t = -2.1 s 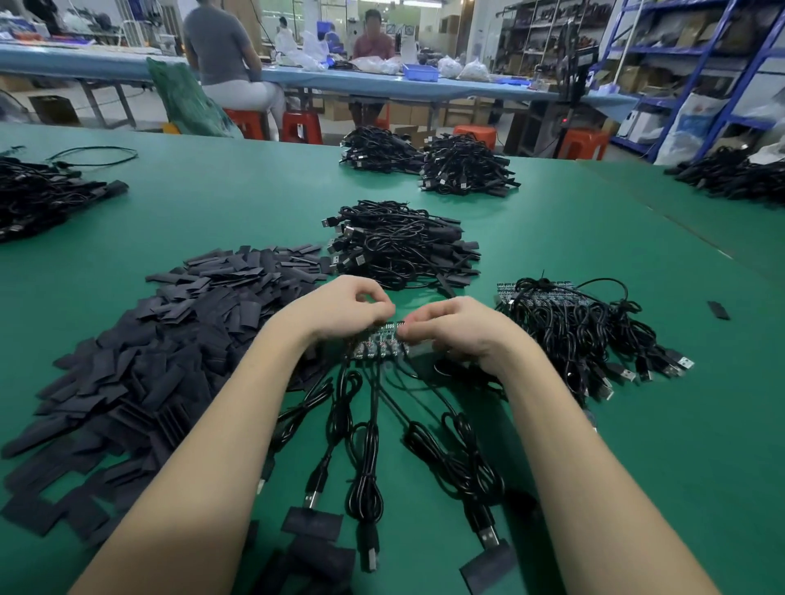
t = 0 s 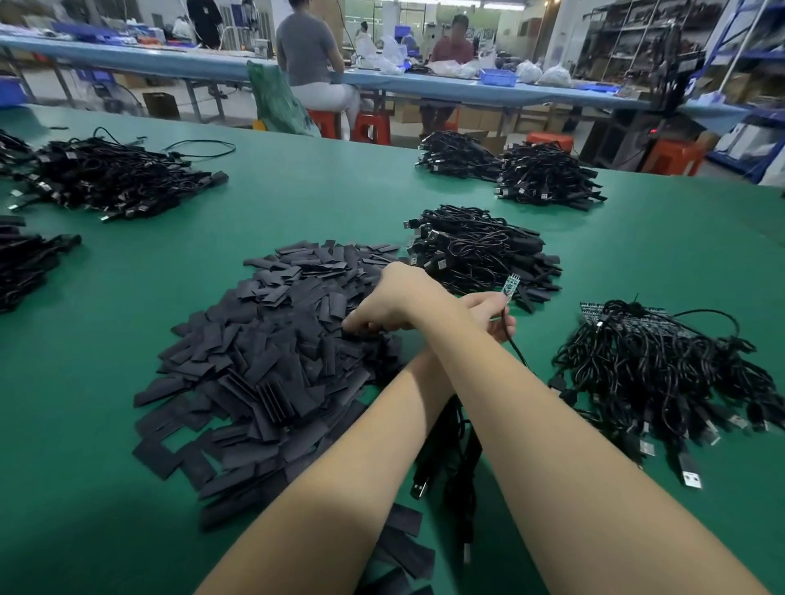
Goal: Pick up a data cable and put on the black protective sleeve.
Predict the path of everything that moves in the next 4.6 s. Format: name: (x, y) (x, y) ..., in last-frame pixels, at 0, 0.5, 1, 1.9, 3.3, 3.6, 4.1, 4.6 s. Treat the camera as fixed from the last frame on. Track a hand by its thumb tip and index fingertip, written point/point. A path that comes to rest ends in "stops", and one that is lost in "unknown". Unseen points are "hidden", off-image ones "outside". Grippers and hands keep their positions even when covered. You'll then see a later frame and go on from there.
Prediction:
black coiled USB cable: hidden hidden (535, 407) (506, 409) (505, 413) (508, 416) (510, 411) (505, 409)
flat black protective sleeve: hidden (374, 324) (526, 263) (577, 281) (556, 295) (550, 297) (535, 292) (529, 292)
right hand: (347, 324)/(373, 315) (363, 322)/(383, 310) (505, 274)/(517, 269) (562, 294)/(566, 275) (550, 299)/(540, 291) (545, 299)/(536, 293) (546, 284)/(539, 262) (536, 281)/(537, 263)

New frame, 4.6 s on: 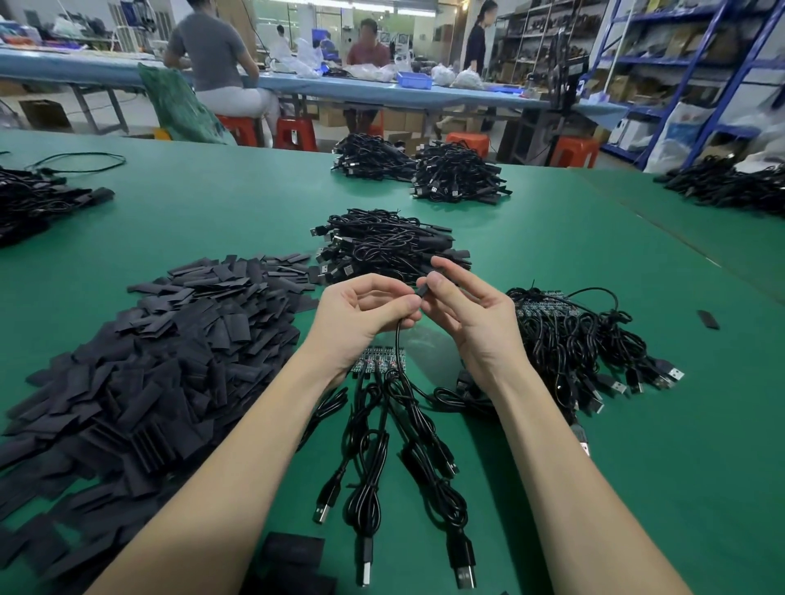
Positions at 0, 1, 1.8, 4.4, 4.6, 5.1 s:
black coiled USB cable: (411, 411) (406, 276) (394, 275) hidden hidden hidden
flat black protective sleeve: (423, 291) (440, 290) hidden hidden hidden hidden
flat black protective sleeve: hidden hidden hidden (391, 267) (436, 274) (431, 283)
left hand: (421, 305)/(416, 294) (418, 282)/(418, 273) (392, 287)/(391, 278) (393, 324)/(404, 306) (411, 312)/(410, 303) (413, 311)/(414, 304)
right hand: (429, 280)/(431, 262) (474, 267)/(462, 272) (383, 350)/(393, 332) (376, 273)/(386, 273) (434, 284)/(436, 273) (424, 292)/(423, 284)

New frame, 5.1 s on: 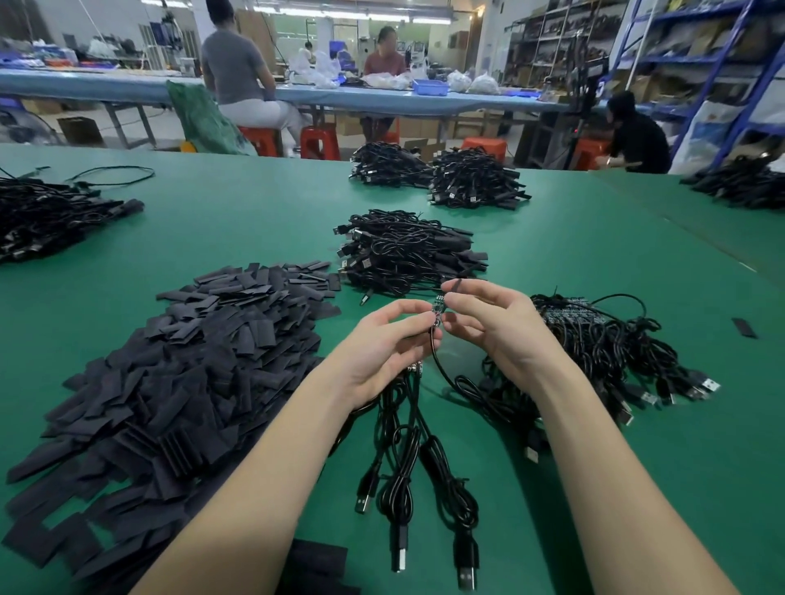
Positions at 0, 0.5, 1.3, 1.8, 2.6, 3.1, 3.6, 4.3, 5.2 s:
black coiled USB cable: (481, 399) (479, 398) (478, 400) (477, 402) (476, 392) (473, 391) (473, 389) (471, 382) (412, 241)
flat black protective sleeve: (451, 291) (463, 286) (471, 286) (470, 305) (476, 299) (465, 303) (449, 305) (444, 296) (497, 203)
left hand: (433, 319)/(434, 312) (433, 318)/(437, 308) (431, 323)/(439, 315) (435, 328)/(445, 321) (454, 326)/(450, 313) (452, 329)/(446, 319) (445, 322)/(439, 311) (441, 311)/(434, 305) (440, 241)/(445, 229)
right hand: (445, 300)/(443, 292) (456, 298)/(451, 282) (466, 297)/(460, 280) (463, 315)/(456, 297) (473, 303)/(464, 300) (459, 309)/(449, 304) (452, 294)/(453, 267) (443, 288)/(447, 265) (492, 274)/(494, 277)

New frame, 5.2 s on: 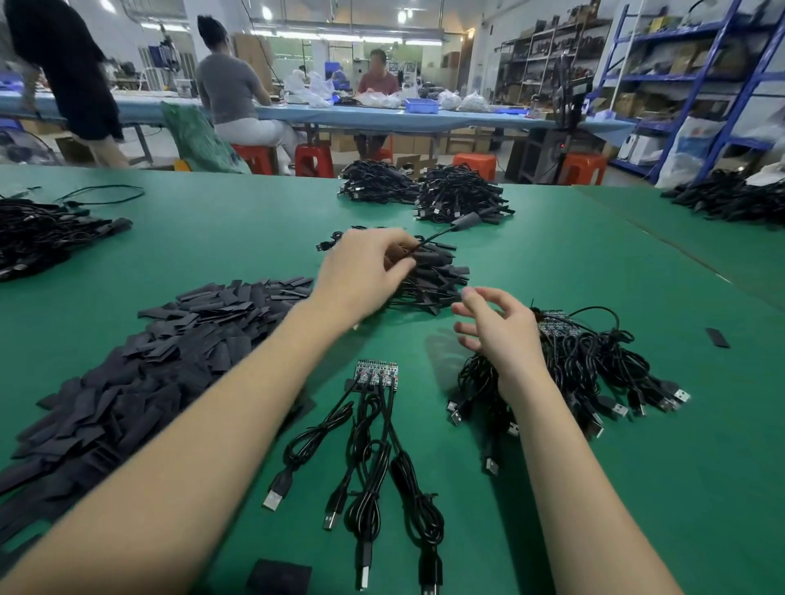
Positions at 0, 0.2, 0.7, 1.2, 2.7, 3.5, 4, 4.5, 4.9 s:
black coiled USB cable: (386, 258) (395, 253) (398, 269) hidden hidden hidden hidden hidden hidden
black coiled USB cable: (365, 503) (365, 503) (365, 503) (365, 503) (392, 458) (395, 460) (396, 461) (390, 461) (389, 462)
flat black protective sleeve: (466, 221) (434, 257) hidden hidden hidden hidden hidden hidden hidden
flat black protective sleeve: hidden hidden hidden hidden hidden (274, 307) (452, 325) (443, 297) (438, 303)
left hand: (412, 258)/(418, 245) (396, 258)/(400, 253) (398, 282)/(394, 275) (388, 326)/(390, 331) (415, 339)/(414, 327) unknown
right hand: (465, 289)/(467, 291) (435, 317)/(432, 320) (418, 335)/(416, 342) (382, 376)/(389, 358) (403, 295)/(410, 302) (273, 307)/(274, 308) (440, 300)/(452, 318) (438, 306)/(441, 288) (432, 314)/(432, 297)

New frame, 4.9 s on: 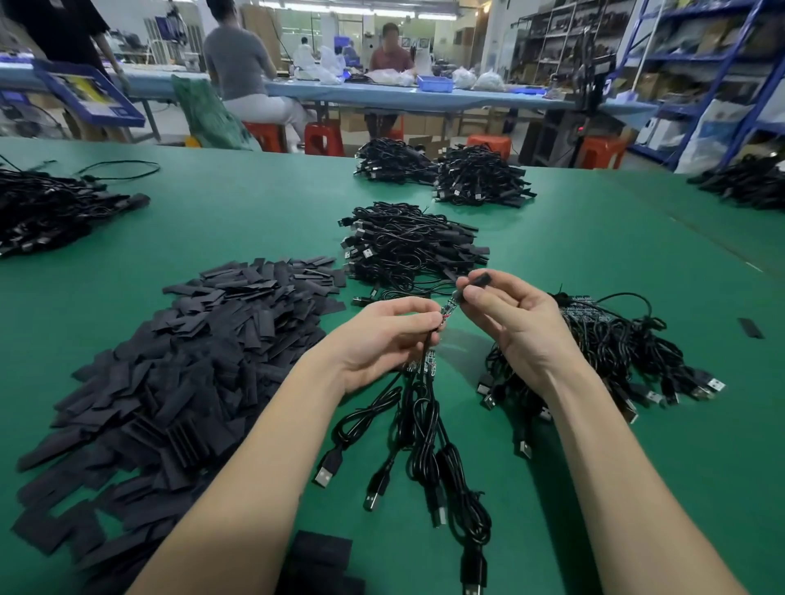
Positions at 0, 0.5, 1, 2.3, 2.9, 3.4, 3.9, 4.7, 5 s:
black coiled USB cable: (424, 442) (414, 444) (418, 441) (419, 427) (417, 435) (419, 359) (422, 238) (422, 254) hidden
flat black protective sleeve: (475, 285) (472, 293) (473, 297) (442, 307) (443, 311) (470, 269) (493, 233) (476, 249) hidden
left hand: (444, 323)/(444, 315) (453, 323)/(444, 313) (454, 330)/(450, 323) (443, 318)/(433, 309) (446, 327)/(436, 318) (441, 306)/(437, 315) (451, 230)/(454, 225) (417, 274)/(416, 261) (420, 283)/(418, 276)
right hand: (469, 296)/(468, 278) (472, 302)/(462, 287) (473, 301)/(463, 292) (446, 296)/(451, 275) (441, 302)/(442, 278) (492, 269)/(484, 275) (447, 330)/(445, 331) (436, 340)/(433, 339) (414, 356)/(419, 345)

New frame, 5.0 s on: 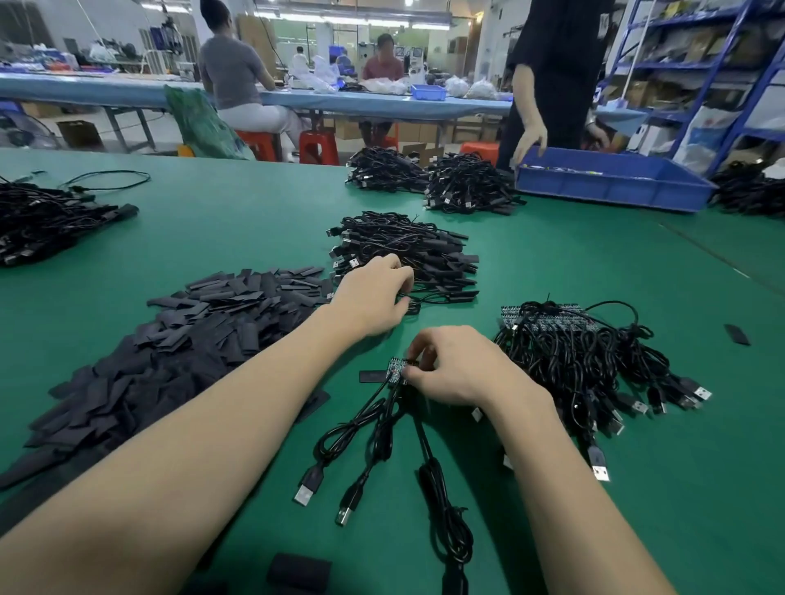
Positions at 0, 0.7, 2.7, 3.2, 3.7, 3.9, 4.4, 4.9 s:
black coiled USB cable: (445, 513) (448, 483) hidden hidden (434, 458) (429, 453) (423, 442) (425, 448)
circuit board strip with cables: (399, 371) (416, 339) hidden hidden hidden (389, 369) stops
flat black protective sleeve: hidden hidden hidden (285, 334) (374, 275) (450, 295) (429, 306) (464, 285)
left hand: (407, 293)/(405, 287) (413, 314)/(415, 327) unknown
right hand: (400, 368)/(406, 357) (422, 333)/(418, 323) (326, 317)/(308, 321) (282, 329)/(272, 330) (372, 285)/(386, 284) (449, 306)/(468, 317) (421, 325)/(427, 311) (452, 295)/(453, 283)

